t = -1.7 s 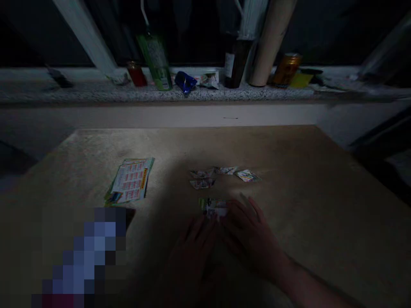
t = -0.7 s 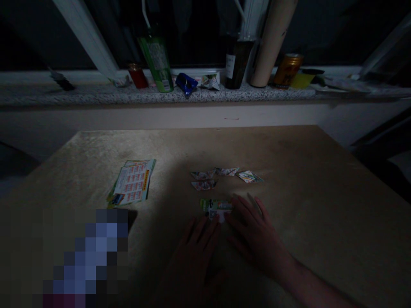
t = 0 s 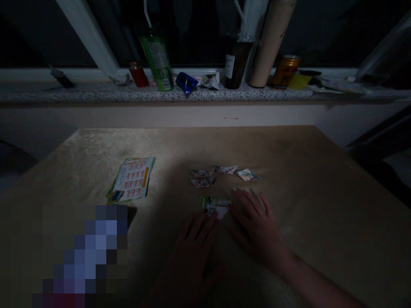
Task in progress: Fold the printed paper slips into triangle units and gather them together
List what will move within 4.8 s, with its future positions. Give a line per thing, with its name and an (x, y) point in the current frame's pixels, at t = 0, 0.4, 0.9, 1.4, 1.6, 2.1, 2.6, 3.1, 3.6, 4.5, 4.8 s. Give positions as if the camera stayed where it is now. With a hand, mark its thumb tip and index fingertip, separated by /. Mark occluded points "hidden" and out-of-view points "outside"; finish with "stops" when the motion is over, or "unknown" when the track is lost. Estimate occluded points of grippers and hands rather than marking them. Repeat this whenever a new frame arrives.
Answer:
folded printed paper slip: (216, 206) (216, 207) (215, 206) (216, 208) (216, 209) (220, 216) stops
left hand: (221, 264)/(222, 223) (220, 264)/(222, 223) (220, 263)/(222, 223) (218, 255)/(221, 221) (216, 250)/(220, 221) (210, 236)/(216, 213) (204, 217)/(218, 209) (219, 228)/(224, 215) (218, 223)/(221, 216) (223, 219)/(218, 214) (222, 216)/(217, 213)
right hand: (233, 225)/(227, 205) (235, 219)/(230, 205) (233, 220)/(228, 206) (232, 229)/(224, 219) (229, 240)/(223, 232) (231, 249)/(219, 243) (236, 227)/(225, 217) (235, 228)/(223, 219) (236, 225)/(224, 219) (228, 216)/(229, 215) (223, 217)/(229, 207)

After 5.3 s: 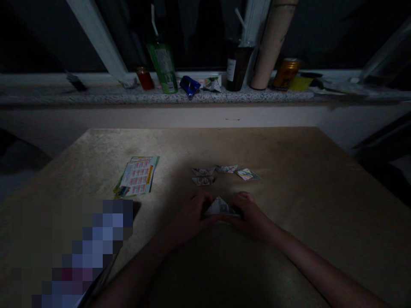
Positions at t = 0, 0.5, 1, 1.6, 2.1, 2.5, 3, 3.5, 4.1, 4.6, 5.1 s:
folded printed paper slip: (221, 208) (222, 209) (222, 212) (222, 215) (224, 216) (222, 217) (221, 217) (224, 216) (222, 213) (223, 213) (224, 210)
left hand: (220, 217)/(215, 202) (222, 218)/(223, 220) (220, 220)/(223, 223) (220, 220)/(219, 233) (221, 224)/(219, 234) (217, 218)/(211, 244) (218, 219)/(211, 242) (224, 225)/(221, 236) (221, 217)/(215, 232) (221, 218)/(219, 232) (218, 213)/(213, 237)
right hand: (221, 217)/(230, 215) (226, 220)/(222, 223) (227, 221)/(225, 231) (223, 227)/(217, 228) (227, 220)/(224, 231) (225, 225)/(223, 225) (223, 223)/(222, 229) (223, 224)/(224, 237) (226, 215)/(229, 231) (222, 219)/(223, 226) (222, 217)/(221, 220)

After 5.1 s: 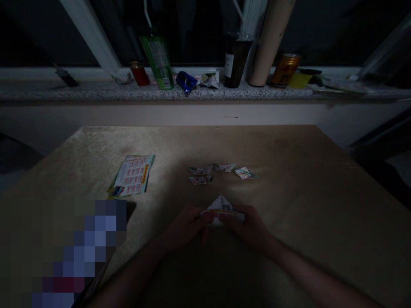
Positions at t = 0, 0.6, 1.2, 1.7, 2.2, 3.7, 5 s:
folded printed paper slip: (222, 210) (220, 209) (223, 207) (217, 204) (215, 211) (211, 202) (212, 203)
left hand: (215, 214)/(210, 238) (214, 213)/(210, 232) (209, 206)/(206, 239) (204, 202)/(206, 218) (213, 211)/(215, 221) (217, 207)/(220, 210) (219, 210)/(221, 211)
right hand: (219, 218)/(218, 220) (221, 212)/(218, 219) (223, 208)/(222, 218) (232, 201)/(230, 220) (226, 209)/(226, 222) (226, 214)/(218, 209) (223, 212)/(230, 218)

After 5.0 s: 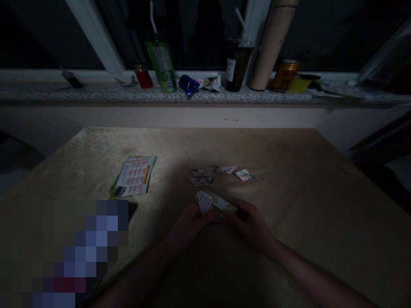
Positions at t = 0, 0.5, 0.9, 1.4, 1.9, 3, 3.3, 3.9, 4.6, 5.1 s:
folded printed paper slip: (213, 204) (212, 205) (210, 211) (210, 210) (217, 213) (228, 213) (234, 217) stops
left hand: (220, 211)/(222, 212) (220, 213)/(218, 225) (224, 221)/(219, 216) (218, 214)/(217, 217) (216, 209)/(213, 224) (214, 206)/(212, 225) (216, 211)/(213, 229) (215, 222)/(221, 234) (218, 221)/(224, 237) (215, 213)/(216, 225)
right hand: (224, 213)/(231, 219) (225, 211)/(230, 228) (224, 214)/(232, 232) (225, 213)/(229, 235) unknown

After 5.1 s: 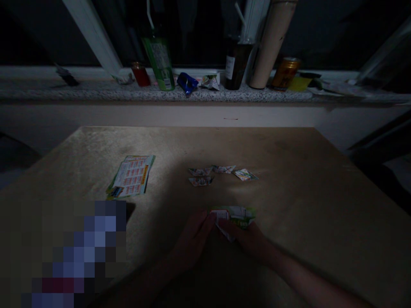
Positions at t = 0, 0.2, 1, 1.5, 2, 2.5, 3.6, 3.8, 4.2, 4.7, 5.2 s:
folded printed paper slip: (232, 219) (232, 219) (225, 214) (220, 213) (218, 224) (216, 229) (224, 235) (227, 238) (224, 233) (225, 222) (221, 218)
left hand: (214, 214)/(215, 226) (214, 215)/(214, 226) (211, 208)/(209, 223) (210, 208)/(211, 222) (222, 222)/(223, 226) (215, 224)/(220, 227) (220, 228)/(211, 245) (221, 228)/(215, 247) (212, 214)/(212, 240) (213, 214)/(218, 230) (215, 213)/(216, 219)
right hand: (220, 220)/(215, 218) (219, 217)/(218, 225) (231, 216)/(221, 220) (230, 204)/(232, 222) (224, 219)/(225, 233) (223, 222)/(209, 217) (227, 228)/(214, 226) (235, 226)/(215, 228) (224, 228)/(213, 225) (229, 207)/(221, 203) (225, 208)/(232, 228)

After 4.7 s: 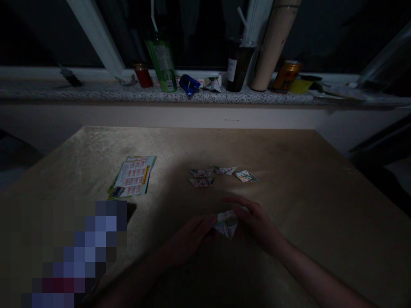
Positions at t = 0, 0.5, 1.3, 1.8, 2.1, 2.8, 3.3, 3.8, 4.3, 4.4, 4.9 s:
folded printed paper slip: (226, 223) (222, 219) (223, 223) (225, 223) (224, 223) (220, 227) (218, 237) (218, 238) (220, 237) (220, 236) (221, 233)
left hand: (215, 215)/(219, 231) (216, 215)/(217, 220) (211, 211)/(216, 220) (208, 220)/(213, 213) (207, 216)/(211, 215) (209, 221)/(212, 226) (211, 228)/(211, 235) (210, 213)/(210, 226) (210, 212)/(209, 224) (211, 211)/(207, 227) (218, 213)/(216, 230)
right hand: (230, 208)/(222, 204) (226, 209)/(233, 229) (229, 210)/(228, 229) (230, 209)/(229, 223) (228, 209)/(226, 222) (225, 220)/(217, 216) (226, 237)/(207, 223) (220, 243)/(214, 217) (219, 226)/(221, 241) (219, 225)/(220, 238) (219, 221)/(224, 236)

